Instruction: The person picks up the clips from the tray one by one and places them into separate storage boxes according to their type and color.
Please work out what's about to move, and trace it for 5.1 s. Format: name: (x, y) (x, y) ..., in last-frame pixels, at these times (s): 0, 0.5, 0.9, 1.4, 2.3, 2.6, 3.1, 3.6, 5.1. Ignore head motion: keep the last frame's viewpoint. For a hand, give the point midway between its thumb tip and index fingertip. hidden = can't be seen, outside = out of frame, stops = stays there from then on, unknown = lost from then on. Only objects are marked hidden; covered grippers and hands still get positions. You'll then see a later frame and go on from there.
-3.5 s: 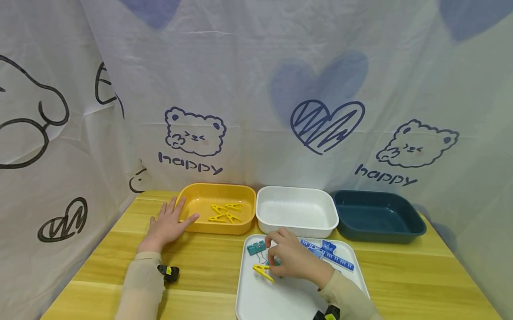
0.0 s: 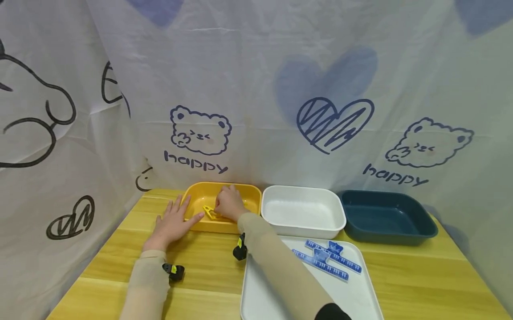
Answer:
right hand: (218, 207) (217, 208) (217, 209) (218, 208) (229, 211) (237, 210) (255, 209) (281, 209) (340, 246)

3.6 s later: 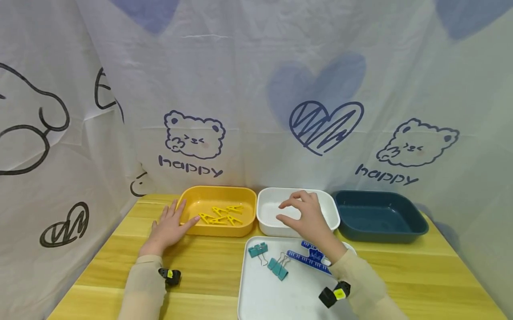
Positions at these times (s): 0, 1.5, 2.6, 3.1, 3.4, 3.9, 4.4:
long blue piano-pattern clip: (325, 254) (325, 254) (328, 254) (329, 254) (331, 253) (337, 251) (345, 250)
right hand: (276, 211) (335, 245) (342, 261) (344, 260) (347, 258) (353, 256) (362, 253)

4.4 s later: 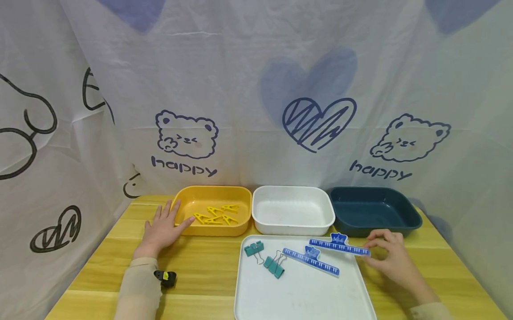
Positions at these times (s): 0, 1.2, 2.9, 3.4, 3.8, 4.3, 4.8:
long blue piano-pattern clip: (340, 246) (333, 230) (291, 217) (287, 217) stops
right hand: (356, 249) (350, 234) (306, 216) (302, 216) stops

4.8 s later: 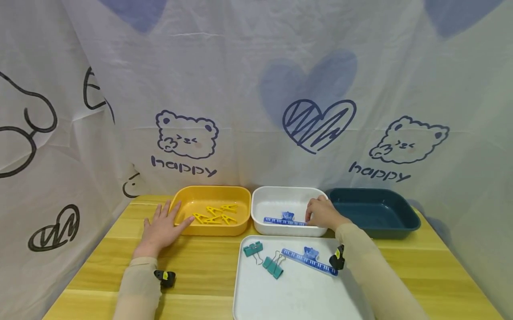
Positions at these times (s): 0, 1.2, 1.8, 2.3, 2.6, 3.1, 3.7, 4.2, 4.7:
right hand: (302, 221) (320, 222) (327, 241) (326, 247) (323, 251) (319, 258) (320, 257) (319, 262) (320, 266)

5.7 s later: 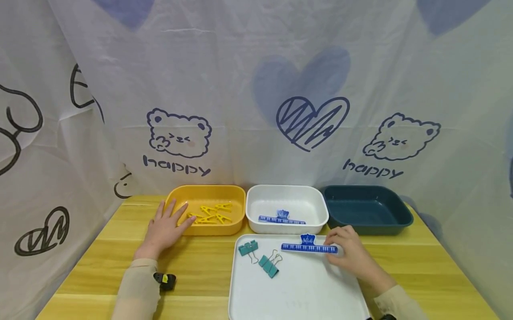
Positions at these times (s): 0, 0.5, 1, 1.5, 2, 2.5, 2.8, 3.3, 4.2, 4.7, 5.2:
long blue piano-pattern clip: (309, 247) (314, 240) (315, 236) (315, 228) (313, 219) (308, 208) (306, 205) (305, 204) (303, 208) (300, 210) (299, 210)
right hand: (319, 247) (324, 241) (325, 238) (326, 231) (323, 221) (317, 212) (314, 209) (313, 206) (309, 210) (307, 215) (308, 215)

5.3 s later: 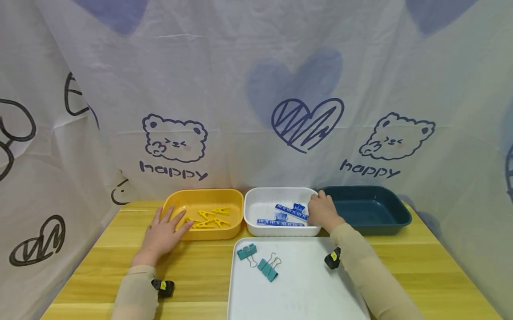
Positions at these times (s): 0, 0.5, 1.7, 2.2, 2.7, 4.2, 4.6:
teal binder clip: (268, 270) (268, 270) (268, 270) (268, 270) (268, 270) (269, 265) (273, 260)
right hand: (306, 217) (302, 211) (295, 231) (284, 252) (274, 268) (275, 264) (278, 259)

